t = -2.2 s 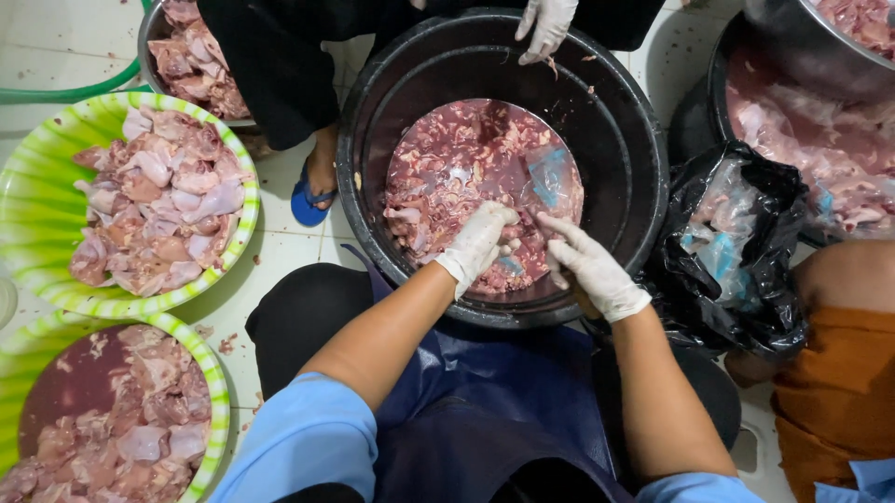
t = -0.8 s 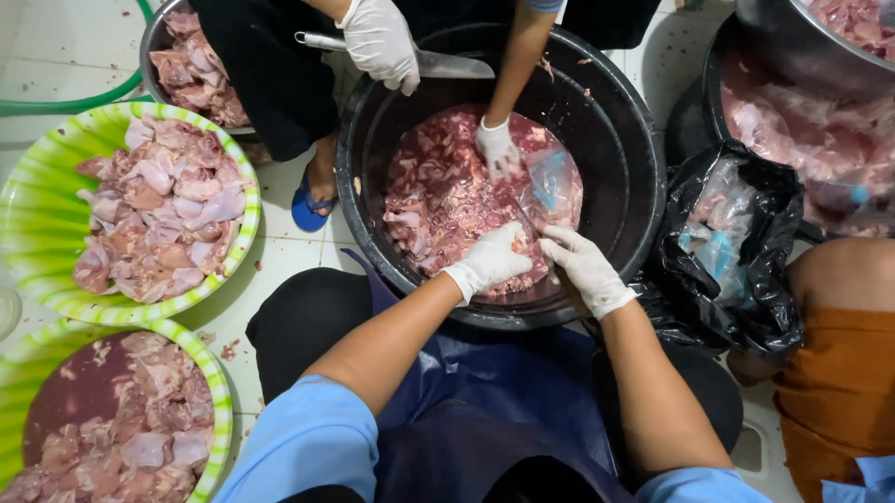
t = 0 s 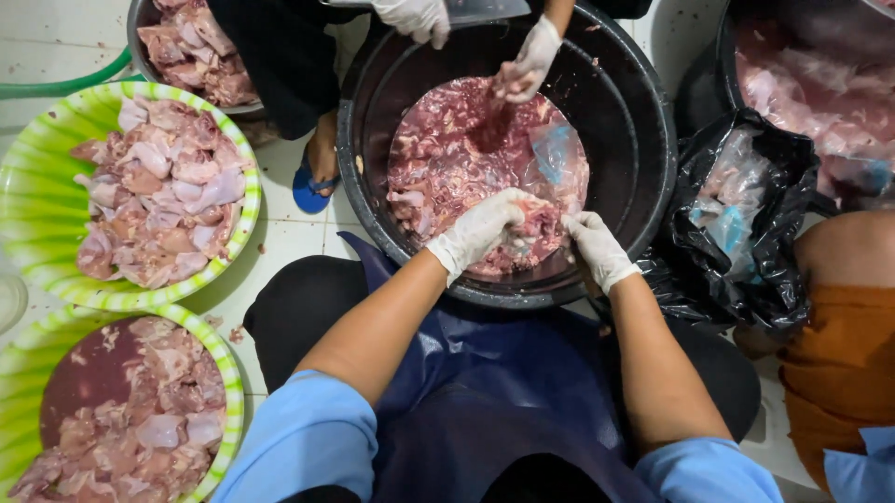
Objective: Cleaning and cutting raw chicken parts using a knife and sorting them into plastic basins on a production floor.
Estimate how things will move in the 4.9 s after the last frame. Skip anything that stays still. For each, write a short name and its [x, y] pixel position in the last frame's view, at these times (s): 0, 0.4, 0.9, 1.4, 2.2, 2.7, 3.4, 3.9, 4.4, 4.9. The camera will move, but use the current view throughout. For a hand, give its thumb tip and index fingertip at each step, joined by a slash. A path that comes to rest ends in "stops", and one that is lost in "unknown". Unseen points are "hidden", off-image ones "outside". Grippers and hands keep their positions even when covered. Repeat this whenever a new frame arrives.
knife with wooden handle: [580, 268] [560, 228] [566, 215] [590, 225] [599, 219] [572, 235] [566, 235] [574, 229] [561, 247] [567, 267]
pale chicken piece with skin: [537, 217] [542, 208] [533, 208] [559, 213] [566, 208] [554, 210] [553, 205] [546, 212] [545, 211] [509, 197]
left hand: [525, 218]/[539, 204] [538, 218]/[531, 196] [544, 222]/[537, 201] [552, 230]/[567, 215] [564, 229]/[557, 197] [548, 227]/[558, 188] [554, 222]/[549, 193] [539, 223]/[543, 200] [547, 225]/[548, 207] [510, 212]/[505, 184]
right hand: [564, 219]/[567, 223] [556, 223]/[555, 190] [568, 210]/[557, 195] [574, 203]/[573, 204] [576, 216]/[581, 189] [558, 237]/[575, 188] [567, 229]/[565, 190] [573, 215]/[563, 192] [553, 231]/[550, 196] [609, 200]/[583, 210]

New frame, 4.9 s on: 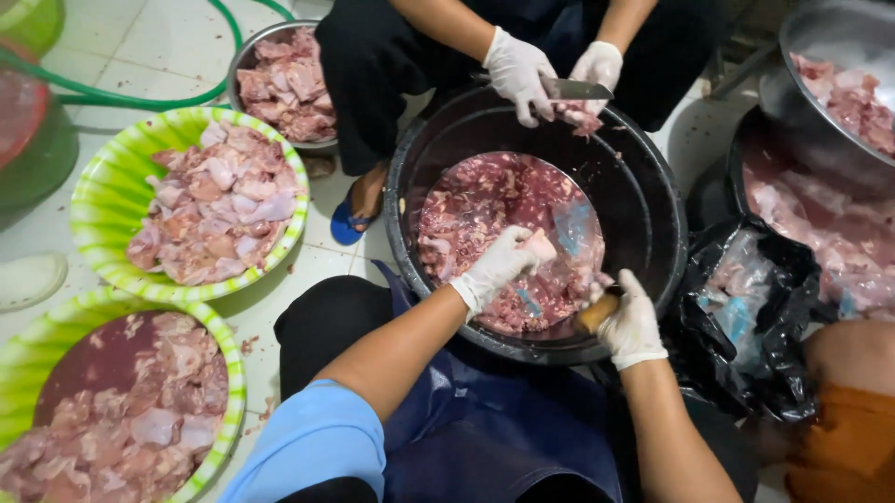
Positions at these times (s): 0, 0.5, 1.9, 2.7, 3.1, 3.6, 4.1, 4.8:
knife with wooden handle: [580, 321] [605, 290] [628, 291] [628, 297] [625, 308] [646, 319] stops
pale chicken piece with skin: [537, 247] [234, 294] hidden hidden hidden hidden hidden hidden
left hand: [536, 260]/[535, 236] [257, 287]/[254, 293] [223, 325]/[223, 333] [224, 325]/[206, 315] [362, 219]/[360, 209] [489, 263]/[488, 258] [451, 245]/[448, 220] [456, 255]/[450, 243]
right hand: [625, 265]/[601, 272] [606, 275]/[588, 274] [629, 275]/[609, 268] [631, 278]/[607, 270] [632, 337]/[626, 302] [655, 337]/[657, 308] [652, 346]/[656, 310] [646, 342]/[646, 305]

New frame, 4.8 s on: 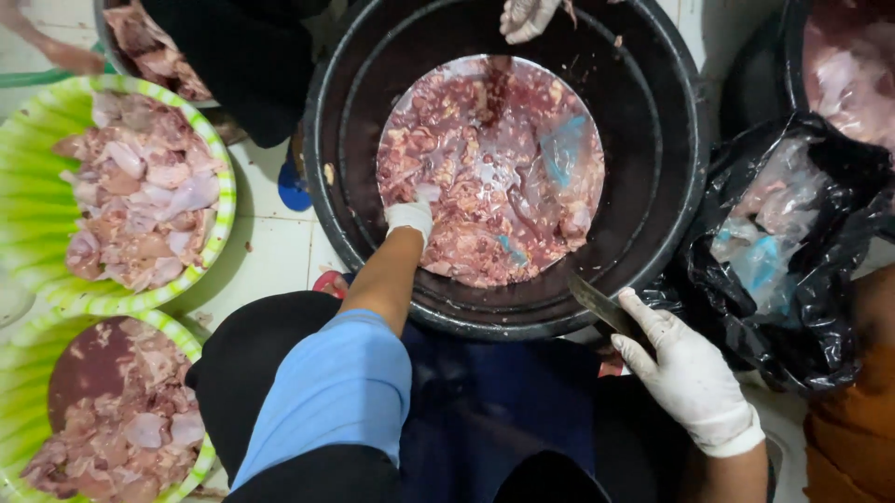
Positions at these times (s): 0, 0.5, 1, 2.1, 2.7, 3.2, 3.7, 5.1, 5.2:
knife with wooden handle: [613, 313] [584, 318] [597, 320] [635, 298] [620, 298] [618, 290] [615, 281] [614, 307] [617, 306]
left hand: [422, 210]/[415, 193] [461, 265]/[484, 244] [457, 243]/[461, 237] [486, 209]/[496, 187] [494, 212]/[497, 204] [494, 207]/[494, 200] [513, 196]/[514, 193] [473, 272]/[472, 242] [493, 304]/[482, 269]
right hand: [618, 342]/[623, 290] [595, 351]/[602, 299] [606, 355]/[616, 305] [640, 335]/[653, 278] [628, 333]/[639, 276] [626, 325]/[637, 269] [622, 316]/[631, 260] [617, 340]/[626, 291] [620, 339]/[628, 290]

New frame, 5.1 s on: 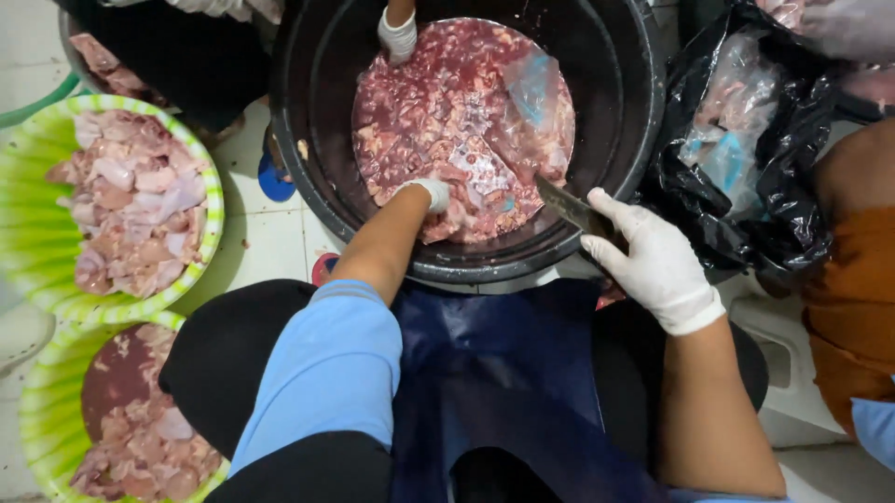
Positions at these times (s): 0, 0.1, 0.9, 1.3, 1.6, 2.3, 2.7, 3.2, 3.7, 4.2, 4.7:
knife with wooden handle: [576, 211] [579, 210] [569, 188] [512, 202] [473, 211] [457, 190] [476, 165] [445, 202] [461, 185] [432, 187] [459, 171]
reddish raw chicken piece: [454, 217] [461, 227] [475, 203] [484, 192] [475, 182] [469, 195] [464, 181] [450, 177] [446, 180] [442, 174] [452, 176]
left hand: [456, 228]/[452, 201] [477, 251]/[465, 224] [458, 213]/[468, 185] [493, 225]/[472, 176] [486, 210]/[483, 181] [467, 206]/[463, 187] [477, 200]/[474, 165] [468, 197]/[466, 164] [449, 198]/[449, 162] [449, 197]/[445, 165] [459, 196]/[458, 166]
right hand: [583, 241]/[586, 194] [586, 241]/[588, 193] [568, 220]/[573, 184] [526, 226]/[508, 182] [480, 226]/[483, 165] [456, 205]/[456, 161] [484, 177]/[476, 150] [457, 208]/[455, 153] [462, 185]/[453, 146] [443, 202]/[446, 146] [460, 176]/[449, 166]

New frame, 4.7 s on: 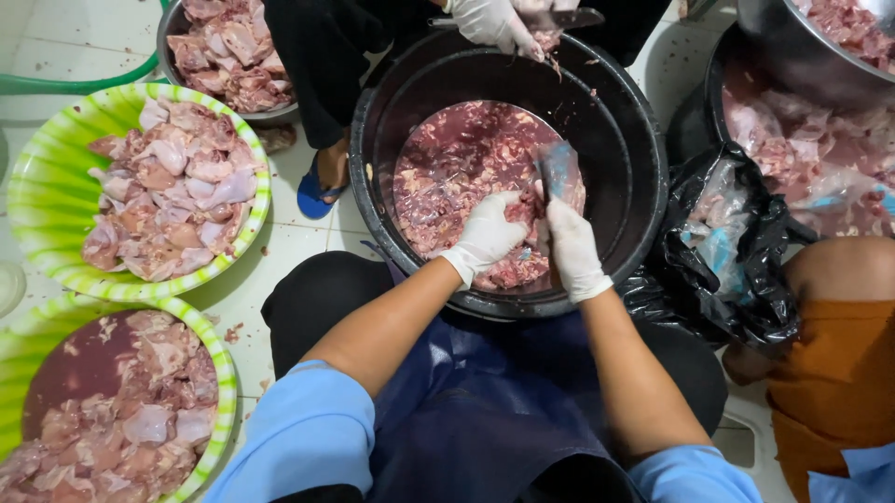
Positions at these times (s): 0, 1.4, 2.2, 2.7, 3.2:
knife with wooden handle: [545, 203] [544, 192] [524, 209] [524, 205] [552, 217]
right hand: [546, 206]/[537, 197] [546, 204]/[539, 195] [530, 219]/[537, 183] [522, 217]/[532, 186] [562, 199]/[544, 206]

